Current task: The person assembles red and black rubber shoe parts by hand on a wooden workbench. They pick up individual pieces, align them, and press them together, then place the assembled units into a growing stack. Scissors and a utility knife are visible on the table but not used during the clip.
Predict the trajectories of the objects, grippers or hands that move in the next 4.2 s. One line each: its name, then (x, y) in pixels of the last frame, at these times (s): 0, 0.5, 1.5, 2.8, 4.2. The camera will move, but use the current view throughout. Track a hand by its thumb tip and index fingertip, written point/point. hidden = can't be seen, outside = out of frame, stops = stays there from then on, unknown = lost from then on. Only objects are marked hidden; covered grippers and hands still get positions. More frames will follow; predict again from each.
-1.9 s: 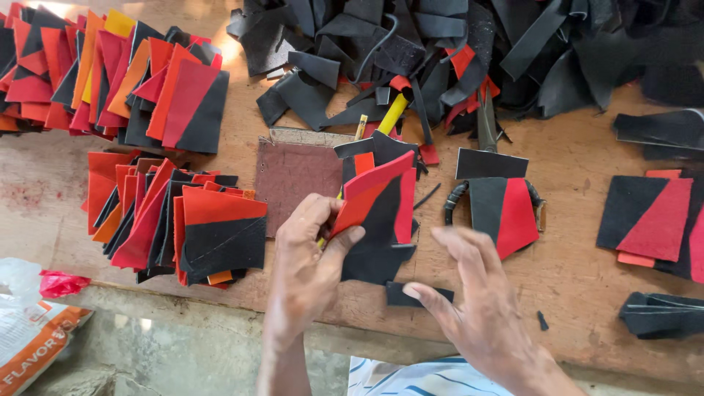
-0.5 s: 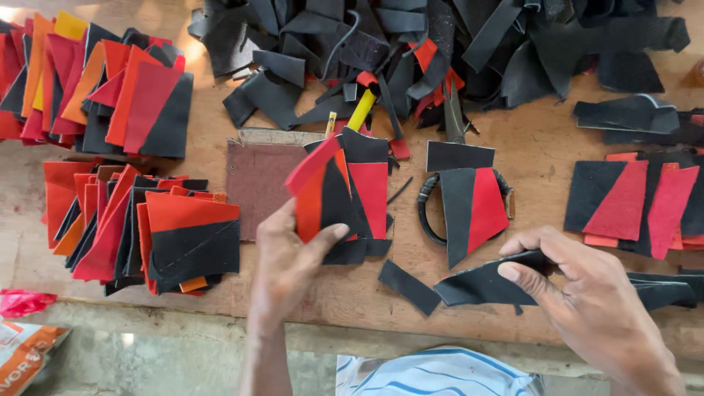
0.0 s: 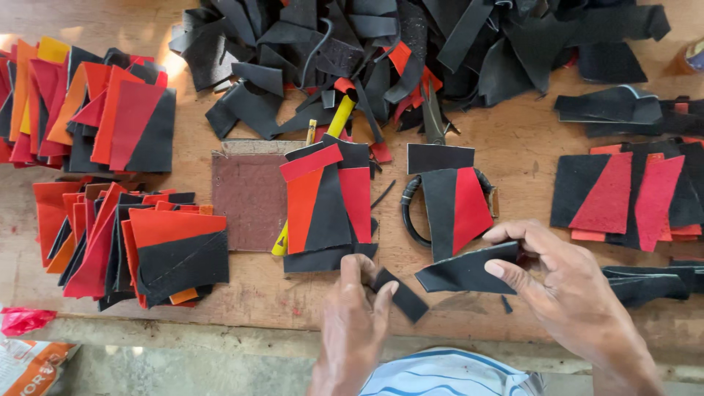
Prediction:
red and black panel with dark top strip: (452, 202) (452, 202) (444, 224) (459, 227) (460, 216)
black tapered rubber piece: (471, 272) (523, 275) (500, 283) (519, 272) (534, 262)
small black rubber strip: (400, 295) (358, 281) stops
left hand: (398, 282)/(374, 267) (356, 241)/(336, 230) (437, 276)/(432, 270) (460, 282)/(458, 259) (467, 272)/(471, 260)
right hand: (493, 267)/(494, 241) (518, 271)/(535, 237) (476, 316)/(494, 257) (485, 316)/(503, 243) (501, 304)/(518, 231)

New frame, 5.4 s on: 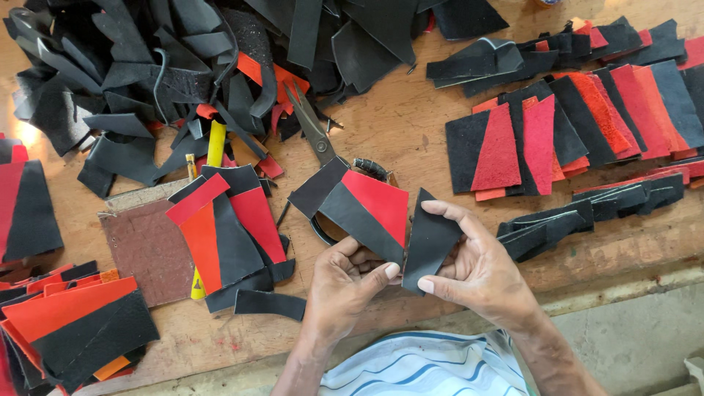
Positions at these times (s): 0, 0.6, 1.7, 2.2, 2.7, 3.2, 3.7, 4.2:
red and black panel with dark top strip: (361, 209) (366, 209) (380, 215) (367, 230) (359, 238) (334, 176) (302, 130) (304, 120)
black tapered rubber piece: (430, 240) (438, 241) (450, 245) (437, 243) (432, 240) (415, 178) (388, 137) (387, 133)
left hand: (396, 266)/(395, 240) (404, 273)/(402, 242) (415, 277)/(410, 249) (402, 292)/(396, 260) (396, 285)/(391, 266) (377, 202)/(370, 181) (347, 137)/(341, 126) (348, 131)/(342, 121)
right hand: (425, 284)/(426, 206) (420, 268)/(430, 209) (424, 270)/(438, 236) (409, 290)/(417, 260) (406, 288)/(419, 256) (395, 212)/(412, 178) (405, 189)/(434, 127) (396, 203)/(414, 147)

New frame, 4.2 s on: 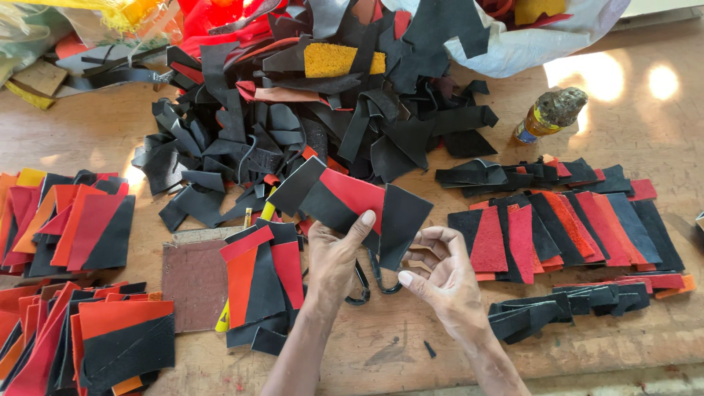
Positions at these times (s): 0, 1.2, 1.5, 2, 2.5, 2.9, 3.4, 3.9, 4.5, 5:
red and black panel with dark top strip: (340, 202) (349, 211) (345, 211) (348, 212) (352, 208) (354, 209) (359, 193) (368, 195) (363, 213) (370, 229)
black tapered rubber piece: (401, 221) (437, 242) (443, 240) (437, 233) (434, 229) (433, 234) (434, 238) (433, 242) (438, 231) (439, 238)
left hand: (372, 215)/(368, 207) (389, 248)/(386, 233) (386, 247)/(381, 235) (390, 250)/(385, 235) (388, 257)/(388, 248) (392, 253)/(392, 243) (367, 211)/(388, 230) (384, 228)/(393, 230) (397, 266)/(395, 249) (401, 273)/(398, 257)
right hand: (402, 278)/(422, 235) (410, 262)/(414, 243) (414, 259)/(416, 250) (410, 257)/(413, 247) (406, 255)/(414, 241) (406, 255)/(413, 243) (403, 254)/(409, 246) (403, 255)/(408, 248) (413, 258)/(419, 242) (421, 267)/(426, 250)

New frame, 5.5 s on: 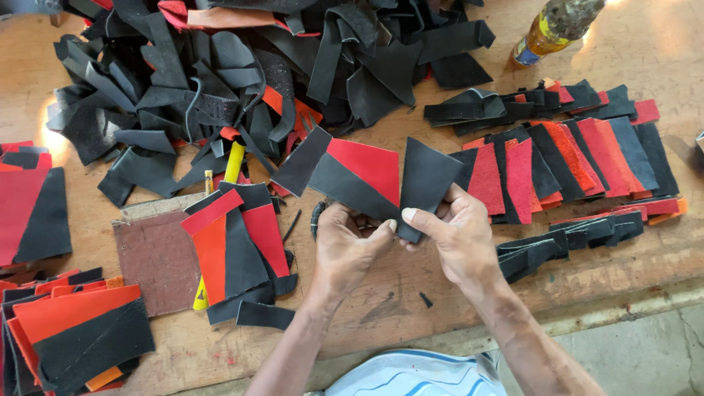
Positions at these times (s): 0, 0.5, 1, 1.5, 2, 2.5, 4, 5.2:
red and black panel with dark top strip: (352, 176) (355, 175) (351, 176) (350, 177) (347, 176) (346, 171) (363, 205) (362, 208)
black tapered rubber piece: (426, 183) (424, 179) (421, 182) (420, 181) (416, 184) (416, 184) (421, 199) (430, 230)
left hand: (393, 223)/(388, 206) (384, 214)/(381, 193) (388, 216)/(381, 197) (381, 204)/(377, 193) (381, 209)/(375, 195) (384, 207)/(377, 196) (398, 237)/(395, 237) (396, 227)/(384, 201)
right hand: (407, 212)/(410, 193) (412, 212)/(412, 184) (406, 210)/(408, 176) (408, 206)/(409, 177) (404, 208)/(404, 176) (402, 206)/(401, 178) (423, 209)/(424, 186) (422, 229)/(423, 210)

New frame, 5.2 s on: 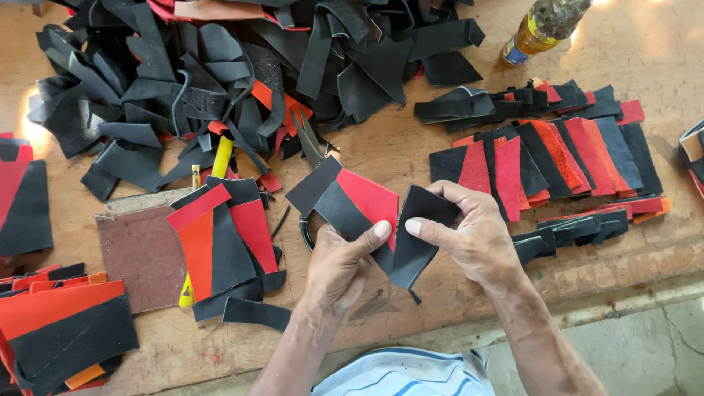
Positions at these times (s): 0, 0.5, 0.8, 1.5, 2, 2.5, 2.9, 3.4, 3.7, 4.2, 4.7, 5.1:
red and black panel with dark top strip: (352, 205) (348, 198) (348, 197) (345, 190) (343, 183) (340, 186) (338, 190) (350, 185) (370, 173) (375, 177) (359, 178) (358, 170)
black tapered rubber piece: (419, 228) (415, 222) (413, 223) (402, 225) (396, 230) (394, 231) (400, 233) (400, 235) (397, 230) (396, 230) (407, 224) (409, 215)
left hand: (385, 224)/(375, 198) (384, 221)/(374, 197) (385, 220)/(376, 201) (379, 207)/(370, 191) (380, 207)/(371, 189) (379, 200)/(365, 183) (384, 202)/(379, 195) (392, 209)/(389, 199) (368, 209)/(370, 188) (374, 215)/(378, 198) (378, 221)/(380, 209) (366, 220)/(373, 203)
right hand: (411, 226)/(413, 208) (404, 220)/(411, 205) (402, 220)/(411, 205) (402, 204)/(402, 202) (401, 209)/(394, 204) (403, 203)/(398, 197) (404, 197)/(400, 199) (400, 216)/(399, 213) (406, 228)/(403, 206) (401, 235)/(402, 215) (398, 226)/(389, 223) (397, 223)/(396, 214)

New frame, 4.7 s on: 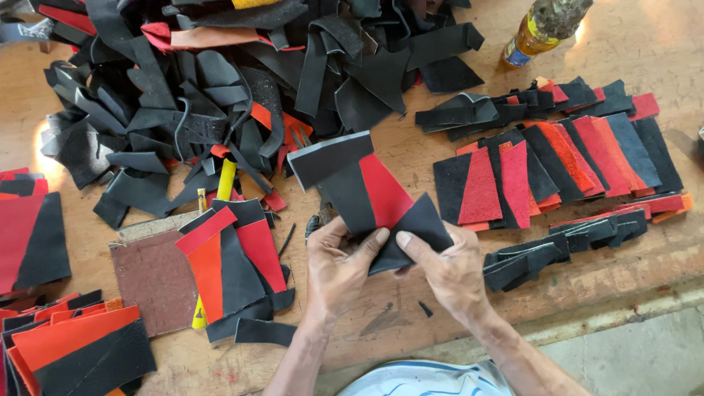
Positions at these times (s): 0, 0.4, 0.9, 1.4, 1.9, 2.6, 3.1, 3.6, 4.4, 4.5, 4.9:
orange and black panel with red top strip: (220, 266) (220, 266) (220, 266) (220, 266) (220, 266) (220, 266) (220, 266) (220, 266) (227, 265) (196, 277) (183, 238)
red and black panel with dark top strip: (363, 189) (361, 183) (374, 182) (379, 180) (377, 183) (376, 197) (381, 227) (304, 205) (255, 240) (257, 225) (211, 261)
black tapered rubber piece: (414, 233) (415, 225) (419, 223) (423, 220) (419, 222) (398, 252) (384, 294) (345, 264) (302, 293) (303, 286) hidden
small black rubber strip: (265, 331) (265, 331) (265, 331) (265, 331) (265, 331) (265, 331) (265, 331) (265, 331) (256, 336) (222, 356) (237, 318)
left hand: (384, 232)/(386, 220) (371, 232)/(378, 214) (367, 236)/(370, 213) (361, 233)/(366, 221) (370, 238)/(367, 224) (395, 287)/(379, 245) (355, 320)/(350, 293) (279, 313)/(201, 284) (240, 307)/(238, 296) (200, 336)/(195, 324) (208, 302)/(203, 295)
right hand: (405, 236)/(396, 232) (404, 233)/(402, 223) (401, 259)/(401, 228) (402, 255)/(404, 228) (395, 257)/(395, 229) (411, 274)/(409, 240) (403, 251)/(406, 207) (338, 214)/(342, 175) (293, 252)/(287, 213) (294, 244)/(291, 204) (279, 364)/(268, 257)

